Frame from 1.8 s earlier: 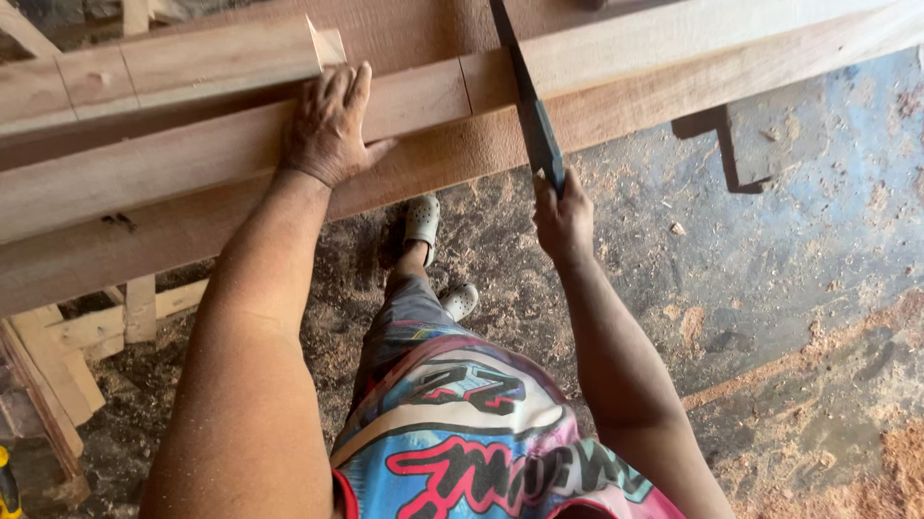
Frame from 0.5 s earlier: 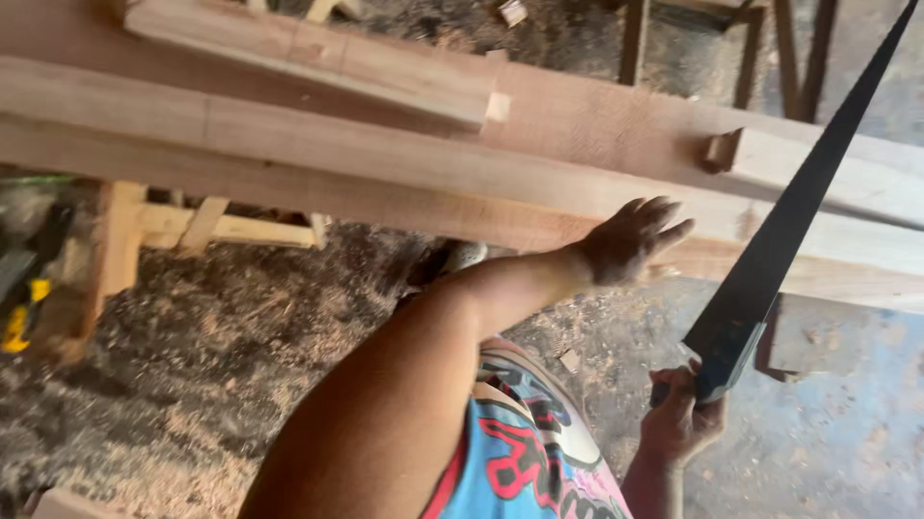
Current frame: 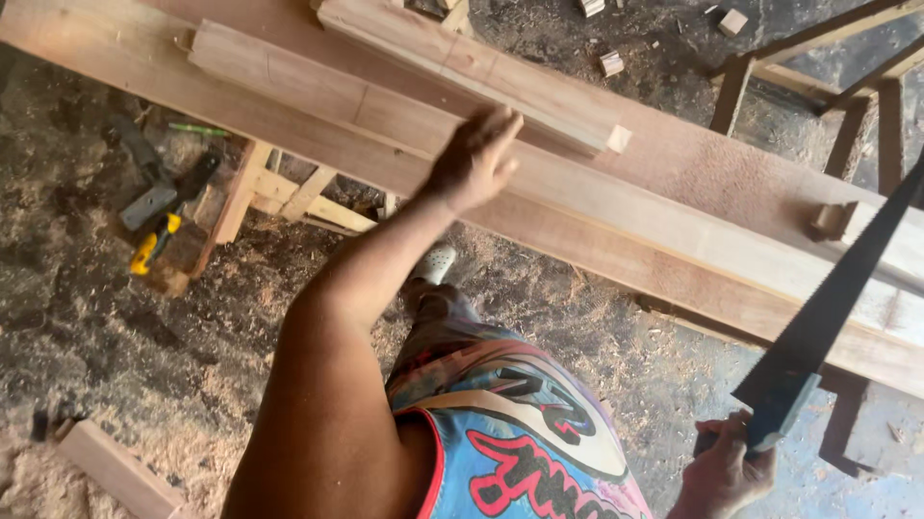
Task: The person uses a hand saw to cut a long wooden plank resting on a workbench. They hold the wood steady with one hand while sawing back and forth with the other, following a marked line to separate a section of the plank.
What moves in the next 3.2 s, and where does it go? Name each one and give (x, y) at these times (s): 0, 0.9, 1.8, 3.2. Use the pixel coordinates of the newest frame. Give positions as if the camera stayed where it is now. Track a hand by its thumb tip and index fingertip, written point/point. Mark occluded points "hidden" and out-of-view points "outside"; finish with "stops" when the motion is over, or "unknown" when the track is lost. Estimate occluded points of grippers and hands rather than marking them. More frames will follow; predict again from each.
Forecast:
hand saw with dark blade: (823, 320) (732, 233) (706, 241) (566, 249)
shorter wooden beam with tenon end: (469, 69) (162, 5) outside outside
left hand: (516, 155)/(524, 112) (180, 30)/outside (468, 172)/(513, 134) (562, 74)/(539, 79)
right hand: (736, 418)/(733, 416) (669, 342)/(671, 340) (654, 351)/(651, 353) (554, 348)/(563, 336)

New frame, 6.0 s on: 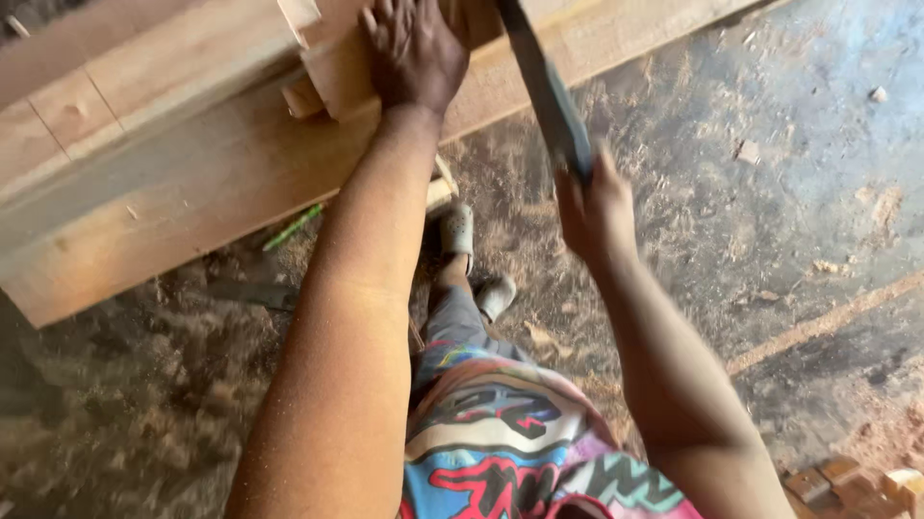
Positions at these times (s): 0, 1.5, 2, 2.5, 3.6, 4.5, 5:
hand saw with dark blade: (537, 72) (537, 52) (554, 87) (549, 101) (537, 59) (580, 164) (582, 150)
right hand: (572, 189)/(578, 190) (565, 162)/(570, 155) (588, 187)/(597, 176) (590, 204)/(602, 197) (576, 153)/(583, 146) (611, 268)/(616, 262) (608, 243)/(614, 232)

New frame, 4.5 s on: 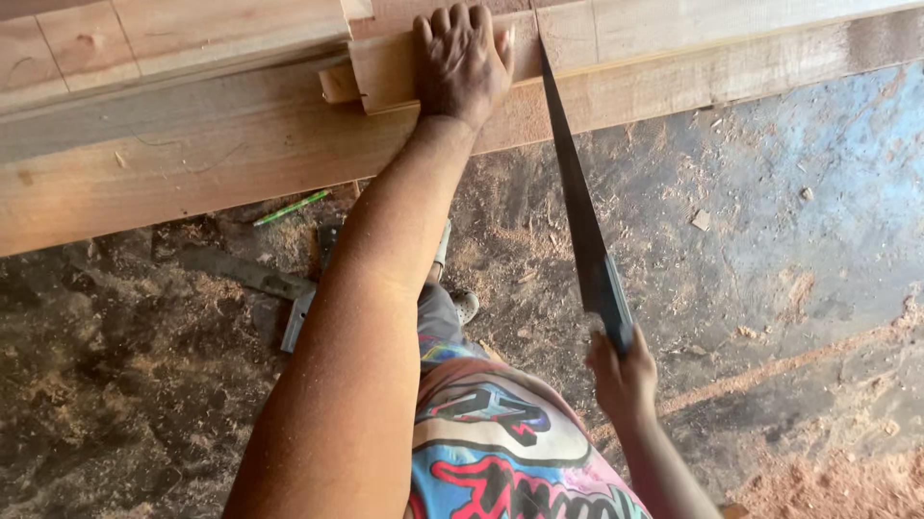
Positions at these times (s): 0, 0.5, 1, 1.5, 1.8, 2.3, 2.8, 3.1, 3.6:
hand saw with dark blade: (582, 216) (587, 204) (573, 183) (582, 144) (573, 131) (581, 164) (594, 213) (582, 181) (576, 148)
right hand: (595, 320)/(599, 315) (596, 295)/(601, 286) (591, 284)/(598, 267) (589, 232)/(590, 233) (592, 238)/(599, 238) (597, 256)/(607, 253) (606, 286)/(616, 279) (595, 275)/(600, 274) (586, 251)/(590, 245)

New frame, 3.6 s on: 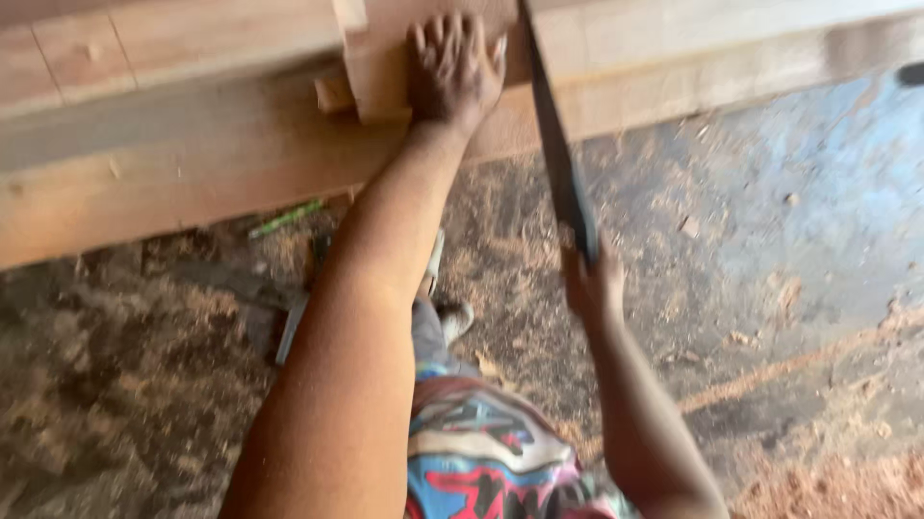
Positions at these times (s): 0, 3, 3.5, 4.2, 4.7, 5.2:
hand saw with dark blade: (557, 151) (548, 106) (545, 130) (701, 126) (784, 117) outside
left hand: (496, 47)/(468, 24) (486, 29)/(477, 49) (481, 33)/(468, 40) (460, 64)/(434, 34) (474, 181)/(458, 133) (477, 211)/(456, 174)
right hand: (569, 253)/(573, 247) (562, 199)/(566, 201) (556, 223)/(560, 220) (677, 241)/(680, 214) (750, 247)/(732, 237) (791, 254)/(754, 237)

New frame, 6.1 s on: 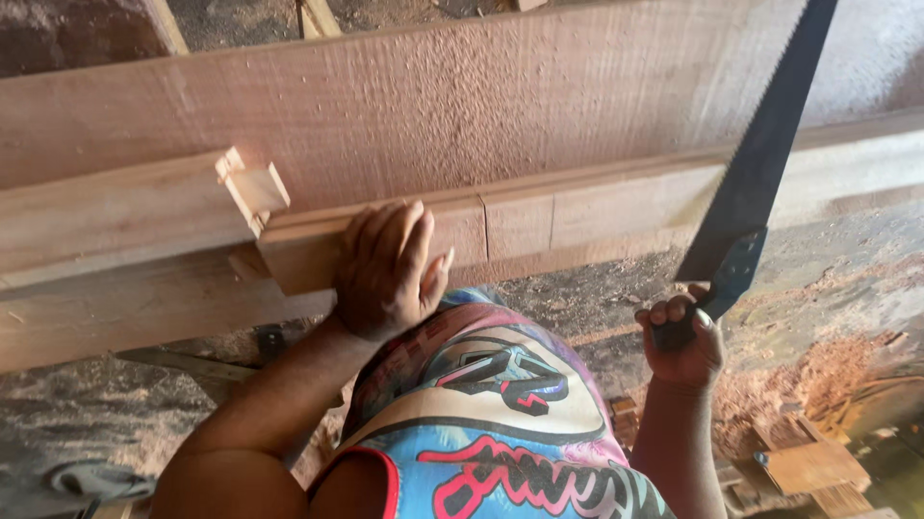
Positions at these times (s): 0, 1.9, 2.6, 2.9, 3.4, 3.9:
hand saw with dark blade: (751, 173) (570, 254) (553, 196) (567, 100) (570, 163) (565, 204)
left hand: (445, 252)/(426, 209) (519, 45)/(496, 17) (472, 120)/outside (474, 126)/(448, 21) (482, 109)/(449, 3) (461, 106)/(446, 15)
right hand: (700, 317)/(692, 295) (582, 356)/(589, 339) (567, 294)/(567, 289) (569, 207)/(573, 202) (574, 259)/(576, 249) (571, 294)/(579, 278)

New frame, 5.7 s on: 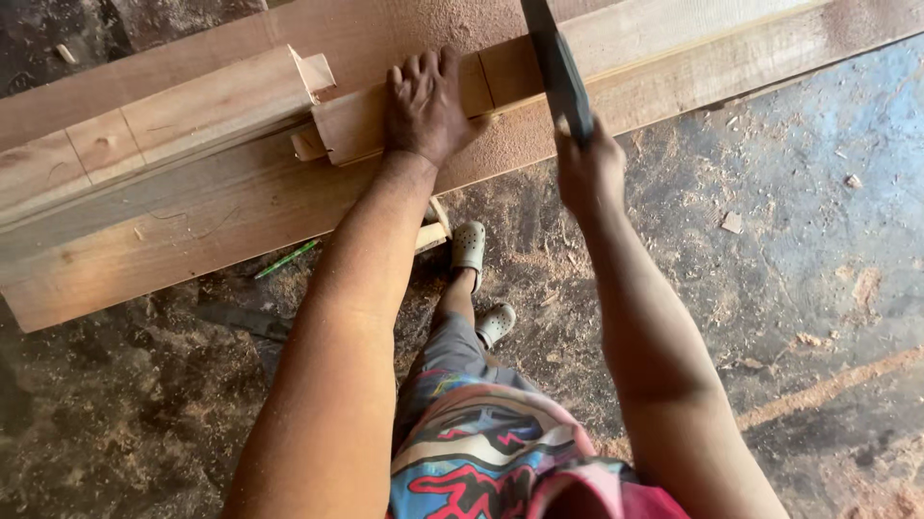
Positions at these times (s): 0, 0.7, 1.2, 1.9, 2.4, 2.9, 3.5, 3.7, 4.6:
hand saw with dark blade: (552, 55) (549, 105) (556, 87) (577, 206) (569, 180) (559, 145) (576, 196) (582, 199) (580, 207)
right hand: (568, 154)/(578, 154) (576, 200)/(580, 195) (577, 185)/(583, 183) (596, 306)/(603, 291) (595, 281)/(600, 263) (587, 239)/(591, 225) (597, 288)/(603, 277) (622, 295)/(630, 281) (602, 303)/(610, 281)

